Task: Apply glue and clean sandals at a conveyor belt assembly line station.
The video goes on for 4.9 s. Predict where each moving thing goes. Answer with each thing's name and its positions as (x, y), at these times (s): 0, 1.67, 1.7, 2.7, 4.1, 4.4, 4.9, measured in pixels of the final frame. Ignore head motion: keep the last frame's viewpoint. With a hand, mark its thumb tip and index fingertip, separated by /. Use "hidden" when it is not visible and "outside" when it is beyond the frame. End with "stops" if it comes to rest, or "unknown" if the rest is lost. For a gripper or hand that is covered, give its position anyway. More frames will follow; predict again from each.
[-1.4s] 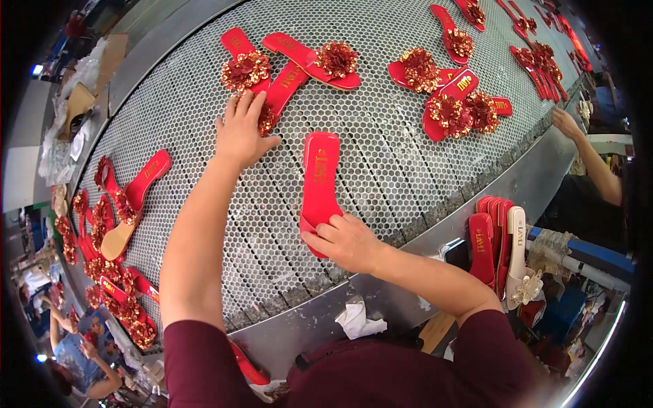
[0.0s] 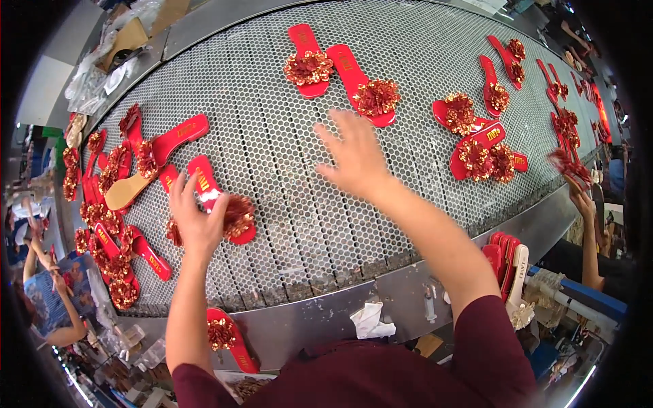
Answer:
red sandal with sequin flower: (175, 202) (182, 220) stops
red sandal with sequin flower: (308, 61) (283, 225) (284, 226) (238, 158) stops
red sandal with sequin flower: (361, 86) (361, 210) (361, 211) (286, 171) stops
red sandal with sequin flower: (232, 341) (232, 341) (232, 341) (232, 341) (287, 342) (288, 343) (296, 345)
red sandal with sequin flower: (462, 117) (462, 117) (462, 117) (462, 117) (445, 147) (394, 223) (391, 243)
red sandal with sequin flower: (476, 151) (476, 151) (476, 151) (476, 151) (455, 185) (427, 216) (427, 230)
left hand: (222, 196)/(195, 174) (269, 289)/(269, 285) (268, 290)/(269, 286) (242, 312)/(216, 293) (295, 350)/(256, 335) (298, 350)/(260, 335) (308, 352)/(268, 337)
right hand: (321, 166)/(317, 125) (366, 274)/(382, 269) (365, 275)/(382, 270) (410, 246)/(420, 218) (431, 164)/(437, 160) (404, 256)/(405, 252) (407, 280)/(408, 276)

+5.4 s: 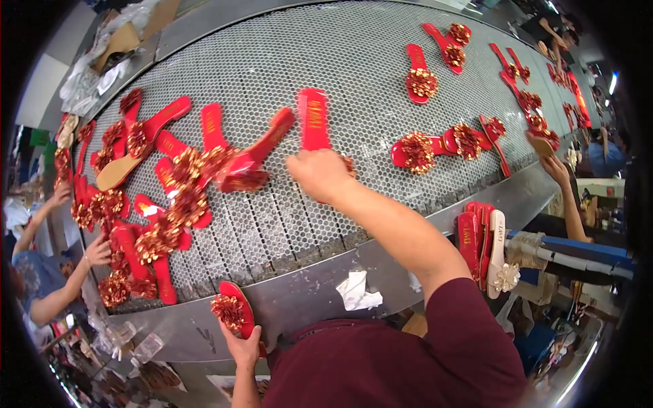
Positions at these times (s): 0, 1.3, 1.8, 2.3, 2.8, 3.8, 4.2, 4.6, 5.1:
red sandal with sequin flower: (239, 317) (276, 299) (283, 300) (291, 298) (300, 295) (309, 291) (318, 300) (321, 310) (324, 322)
red sandal with sequin flower: (257, 151) (276, 160) stops
red sandal with sequin flower: (317, 138) (306, 160) stops
red sandal with sequin flower: (421, 150) (420, 118) (385, 146) (344, 160) (272, 90) (260, 110) stops
red sandal with sequin flower: (466, 141) (425, 155) (420, 163) (406, 154) (337, 76) (331, 105) stops
clear syringe with pink needle: (405, 277) (405, 277) (405, 277) (405, 277) (405, 277) (405, 277) (431, 257) (442, 255) (426, 265)
left hand: (258, 329)/(220, 316) (276, 323)/(239, 300) (281, 325)/(245, 301) (288, 324)/(250, 302) (297, 321)/(258, 301) (297, 312)/(256, 298) (283, 305)/(246, 300) (301, 317)/(310, 288) (310, 313)/(300, 295)
right hand: (301, 171)/(299, 167) (410, 135)/(425, 128) (380, 179)/(392, 164) (379, 196)/(379, 192) (325, 114)/(329, 73) (422, 211)/(430, 191) (436, 268)/(445, 261) (445, 272)/(446, 260) (439, 283)/(433, 271)

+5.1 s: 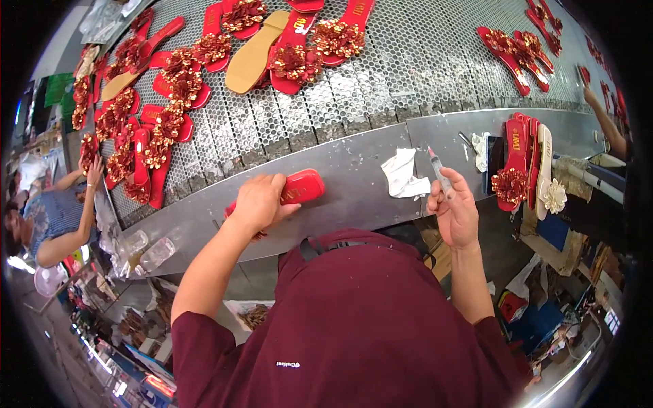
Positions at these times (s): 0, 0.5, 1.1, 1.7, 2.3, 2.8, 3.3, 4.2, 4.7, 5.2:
red sandal with sequin flower: (276, 196) (293, 233) (304, 235) (322, 227) (334, 216) (346, 213) (358, 211) (373, 204) (382, 200) (393, 195)
clear syringe with pink needle: (441, 174) (391, 191) (389, 204) (399, 192) (408, 183) (417, 177) (429, 177) (444, 175) (454, 172) (463, 171)
left hand: (294, 210)/(283, 186) (314, 233)/(289, 212) (335, 229)/(312, 180) (355, 224)/(331, 172) (367, 215)/(341, 163) (377, 211)/(350, 162) (389, 209)/(361, 161) (406, 200)/(378, 154) (414, 197)/(386, 151) (422, 192)/(393, 148)
right hand: (449, 184)/(442, 168) (436, 214)/(401, 190) (420, 225)/(399, 216) (420, 211)/(409, 207) (427, 200)/(416, 196) (436, 192)/(426, 192) (446, 189)/(438, 193) (462, 187)/(454, 190) (475, 183)/(463, 188) (483, 182)/(472, 186)

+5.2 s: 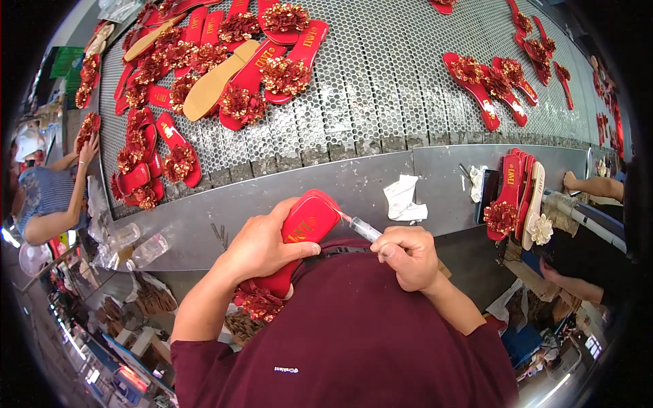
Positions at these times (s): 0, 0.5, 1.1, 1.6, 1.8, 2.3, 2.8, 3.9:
red sandal with sequin flower: (288, 249) (297, 246) (308, 239) (319, 235) (323, 232) (333, 231) (345, 232) (373, 232)
clear syringe with pink needle: (366, 232) (377, 229) (388, 224) (398, 221) (401, 222) (411, 220) (425, 215) (446, 211)
left hand: (317, 249)/(300, 201) (327, 246)/(308, 197) (339, 237)/(319, 190) (349, 231)/(327, 184) (354, 228)/(330, 182) (364, 226)/(340, 180) (378, 231)/(355, 184) (405, 232)/(381, 186)
right hand: (383, 247)/(374, 248) (393, 245)/(385, 248) (399, 243)/(395, 243) (408, 241)/(405, 240) (410, 241)/(408, 240) (420, 240)/(417, 239) (434, 235)/(429, 234) (455, 230)/(450, 229)

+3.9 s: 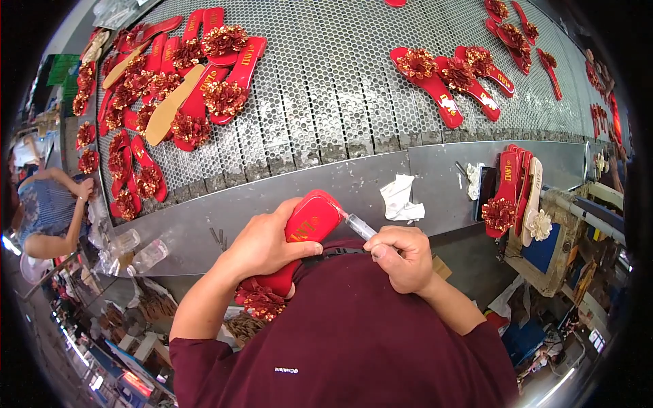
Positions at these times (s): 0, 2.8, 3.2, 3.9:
red sandal with sequin flower: (289, 249) (347, 234) (356, 232) (370, 227)
clear syringe with pink needle: (362, 228) (442, 217) (451, 216) (466, 215)
left hand: (321, 249)/(303, 202) (380, 232)/(355, 183) (389, 229)/(363, 181) (402, 225)/(376, 177)
right hand: (373, 249)/(368, 248) (444, 236)/(437, 238) (450, 236)/(443, 239) (461, 235)/(456, 237)

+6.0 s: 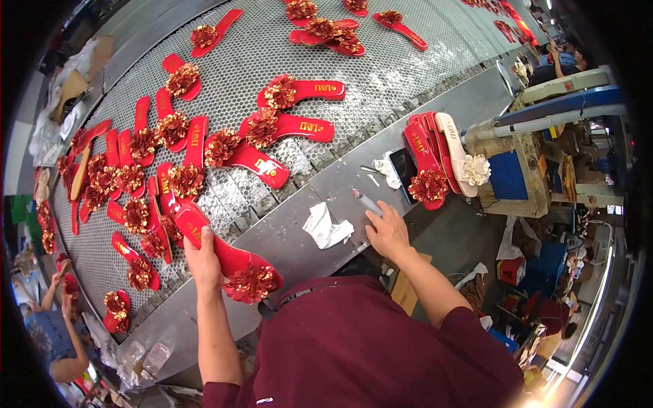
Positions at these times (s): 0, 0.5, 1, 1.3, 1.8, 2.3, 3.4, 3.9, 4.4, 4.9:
red sandal with sequin flower: (227, 255) (308, 228) (477, 154) (476, 153) (478, 149) (482, 146) (466, 121) stops
red sandal with sequin flower: (247, 160) (247, 160) (247, 160) (247, 160) (247, 160) (247, 160) (247, 160) (254, 163) (271, 163) (272, 175)
red sandal with sequin flower: (300, 92) (300, 92) (300, 92) (300, 92) (300, 92) (300, 92) (307, 98) (310, 110) (312, 124) (325, 138)
clear syringe with pink needle: (370, 206) (405, 188) (405, 188) (405, 188) (405, 188) (405, 188) (405, 188) hidden hidden hidden
left hand: (206, 226)/(203, 222) (270, 211)/(264, 201) (283, 235)/(277, 228) (280, 235)/(277, 231) (290, 234)/(287, 233) (292, 230)/(291, 227) (242, 169)/(241, 169) (274, 173)/(272, 182) (297, 161)/(297, 159) (307, 180)/(306, 173)
right hand: (371, 227)/(370, 211) (333, 259)/(321, 236) (481, 187)/(479, 173) (496, 182)/(488, 189) (498, 180)/(488, 184) (508, 175)/(498, 182) (333, 106)/(336, 76) (322, 129)/(334, 122) (318, 145)/(321, 141) (333, 154)/(326, 151)

